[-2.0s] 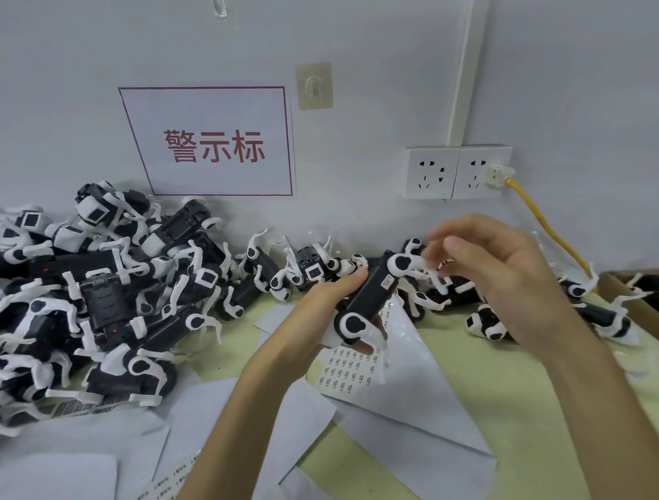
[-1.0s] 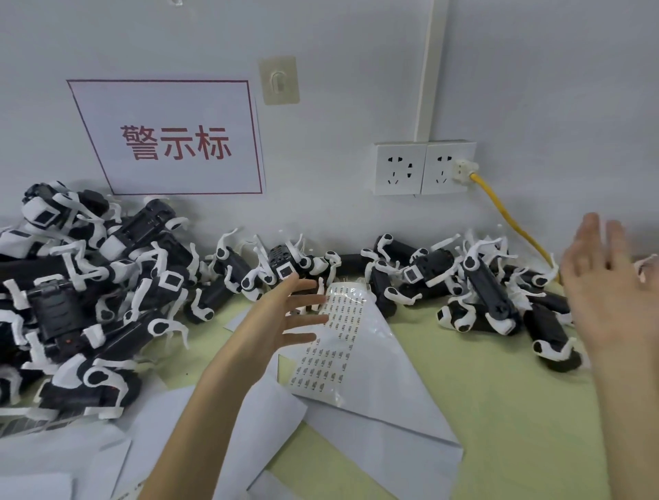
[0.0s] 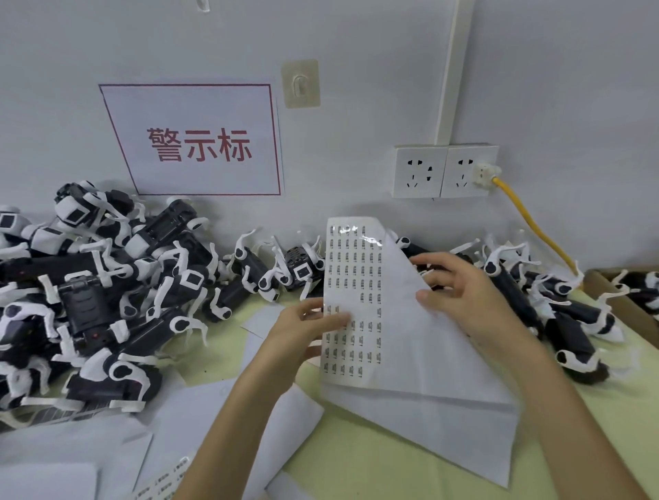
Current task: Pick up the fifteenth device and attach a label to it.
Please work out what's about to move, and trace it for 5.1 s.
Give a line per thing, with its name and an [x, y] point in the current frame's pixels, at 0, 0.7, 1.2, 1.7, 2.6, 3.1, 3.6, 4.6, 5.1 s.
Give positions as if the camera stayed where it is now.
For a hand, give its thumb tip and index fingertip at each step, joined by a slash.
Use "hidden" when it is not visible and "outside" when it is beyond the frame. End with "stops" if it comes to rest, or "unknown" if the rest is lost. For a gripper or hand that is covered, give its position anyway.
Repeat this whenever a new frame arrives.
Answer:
label sheet with white backing: [391, 325] [381, 305] [349, 273] [332, 283] [365, 288] [427, 387] stops
small white label: hidden hidden hidden [349, 273] [398, 248] [381, 281] [361, 280] [377, 256] [403, 242]
left hand: [349, 318]/[341, 305] [355, 307]/[356, 300] [335, 283]/[343, 272] [348, 286]/[350, 269] [364, 307]/[362, 280] [361, 274]/[370, 267] [357, 278]/[359, 280] [339, 291]/[343, 274] [310, 296]/[280, 255]
right hand: [417, 297]/[409, 264] [416, 268]/[415, 240] [358, 277]/[367, 257] [349, 280]/[356, 271] [398, 255]/[397, 253] [387, 288]/[377, 255] [366, 283]/[356, 259] [375, 264]/[374, 268] [406, 250]/[403, 249]

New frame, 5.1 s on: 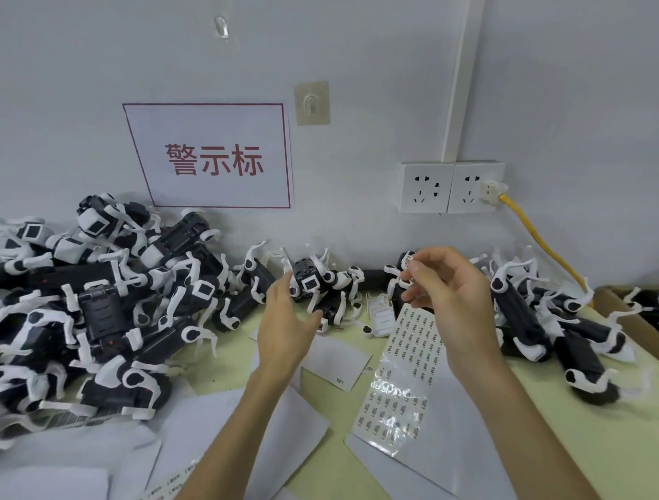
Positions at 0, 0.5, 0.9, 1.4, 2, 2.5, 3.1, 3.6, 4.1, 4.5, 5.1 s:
black and white robot dog: [307, 274] [316, 267] [312, 217] [383, 236] [380, 263] [368, 273] [366, 285] [473, 235] [477, 257] stops
black and white robot dog: [332, 306] [332, 306] [332, 306] [332, 306] [332, 306] [332, 306] [332, 306] [332, 306] [332, 306] [330, 308] [338, 287]
small white label: [409, 259] [413, 254] [411, 247] [452, 201] [424, 215] [421, 229] [404, 240] [428, 236] [452, 233] [469, 230] [439, 240]
left hand: [317, 308]/[288, 267] [298, 281]/[313, 260] [282, 225]/[293, 232] [339, 246]/[343, 276] [349, 262]/[349, 242] [336, 260]/[345, 253] [337, 268]/[346, 266] [309, 306]/[300, 292] [325, 329]/[320, 303] [333, 329]/[330, 318] [295, 284]/[305, 287]
right hand: [412, 266]/[409, 265] [422, 260]/[414, 258] [411, 265]/[411, 251] [401, 282]/[446, 204] [408, 279]/[422, 222] [403, 278]/[416, 232] [400, 297]/[402, 249] [526, 236]/[505, 238] [480, 248]/[502, 217] [470, 252]/[467, 231] [434, 266]/[438, 240]

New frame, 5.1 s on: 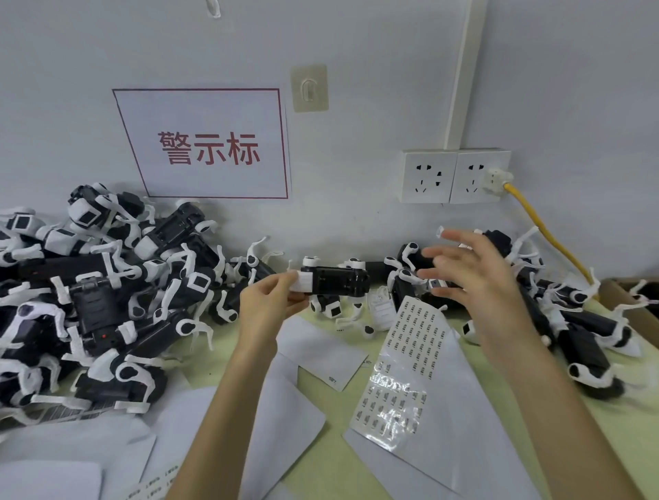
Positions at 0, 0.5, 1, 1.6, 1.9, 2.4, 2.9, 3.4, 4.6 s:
black and white robot dog: [332, 280] [361, 268] [371, 286] [316, 254] [336, 258] [346, 265] [350, 270] stops
small white label: [441, 231] [436, 229] [430, 227] [446, 204] [386, 247] [387, 246] [386, 248] [385, 249] hidden
left hand: [292, 276]/[302, 280] [315, 249]/[334, 270] [378, 318]/[374, 260] [333, 245]/[355, 257] [347, 249]/[368, 248] [362, 262]/[367, 243] [365, 264]/[366, 242] [366, 265]/[364, 238] [372, 266]/[366, 235]
right hand: [435, 258]/[439, 230] [404, 288]/[413, 225] [418, 277]/[426, 229] [448, 229]/[448, 204] [396, 251]/[388, 247] [390, 245]/[385, 246] [389, 245]/[387, 246] [388, 246]/[387, 247] [388, 250]/[390, 253]

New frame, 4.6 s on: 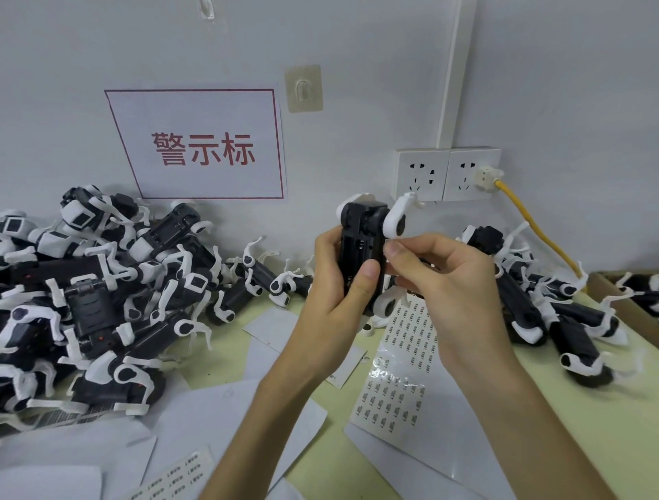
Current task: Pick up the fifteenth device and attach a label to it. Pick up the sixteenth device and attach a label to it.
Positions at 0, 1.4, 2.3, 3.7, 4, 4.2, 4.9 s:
black and white robot dog: [362, 258] [374, 284] [367, 288] hidden hidden hidden hidden
black and white robot dog: [157, 337] [157, 337] [157, 337] [157, 337] [157, 337] [157, 337] [170, 308]
left hand: [372, 261]/[364, 231] [366, 268]/[391, 267] [364, 273]/[380, 278] [296, 258]/[324, 266] [274, 261]/[289, 258] [228, 258]/[224, 246] [210, 317]/[187, 291]
right hand: [386, 245]/[388, 248] [386, 261]/[398, 273] [385, 268]/[385, 279] unknown

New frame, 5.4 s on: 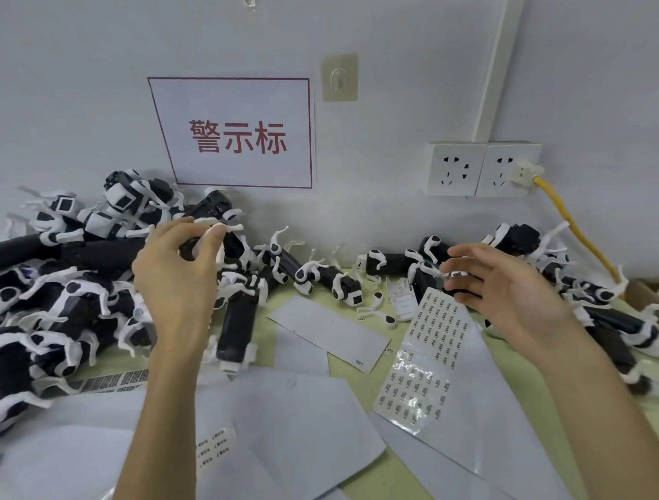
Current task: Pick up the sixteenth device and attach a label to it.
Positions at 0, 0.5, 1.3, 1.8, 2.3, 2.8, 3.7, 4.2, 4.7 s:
black and white robot dog: [201, 242] [207, 219] [190, 234] [215, 286] [304, 263] [379, 261] [389, 283] [368, 316] [383, 341]
black and white robot dog: [238, 325] hidden hidden [253, 386] stops
label sheet with white backing: [451, 383] [451, 383] [451, 383] [451, 383] [451, 383] [451, 383] [451, 383] [451, 386] [454, 427]
left hand: [215, 223]/[217, 223] [239, 223]/[231, 223] [228, 228]/[217, 228] [231, 310]/[228, 283] [285, 221]/[292, 213] [340, 242]/[334, 242] [405, 302]/[394, 301] [396, 333]/[383, 329] [405, 358]/[394, 353]
right hand: [472, 251]/[448, 253] [453, 256]/[432, 260] [454, 255]/[435, 260] [448, 258]/[430, 262] [381, 300]/[375, 261] [404, 257]/[403, 236] [424, 244]/[429, 221] [442, 340]/[458, 303] [443, 340]/[455, 321]

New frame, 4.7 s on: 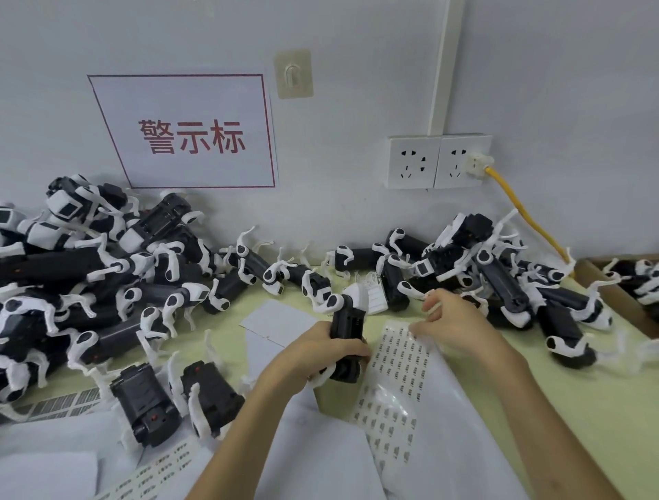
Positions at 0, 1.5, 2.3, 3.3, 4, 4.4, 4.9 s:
black and white robot dog: [347, 335] [316, 264] [297, 264] [303, 249] [329, 248] [366, 265] [294, 250]
label sheet with white backing: [422, 412] [402, 302] [381, 304] [384, 361] stops
small white label: hidden [366, 253] [346, 259] [355, 227] [378, 243] [374, 245] [368, 247]
left hand: [371, 350]/[362, 346] [371, 265]/[353, 258] [349, 249]/[325, 244] [360, 242]/[347, 246] [360, 251]/[357, 236] [349, 276]/[363, 256] [337, 228]/[325, 237]
right hand: [409, 330]/[420, 310] [374, 257]/[370, 244] [354, 261]/[352, 252] [382, 241]/[360, 225] [373, 250]/[371, 240] [377, 270]/[386, 274] [365, 260]/[372, 251]

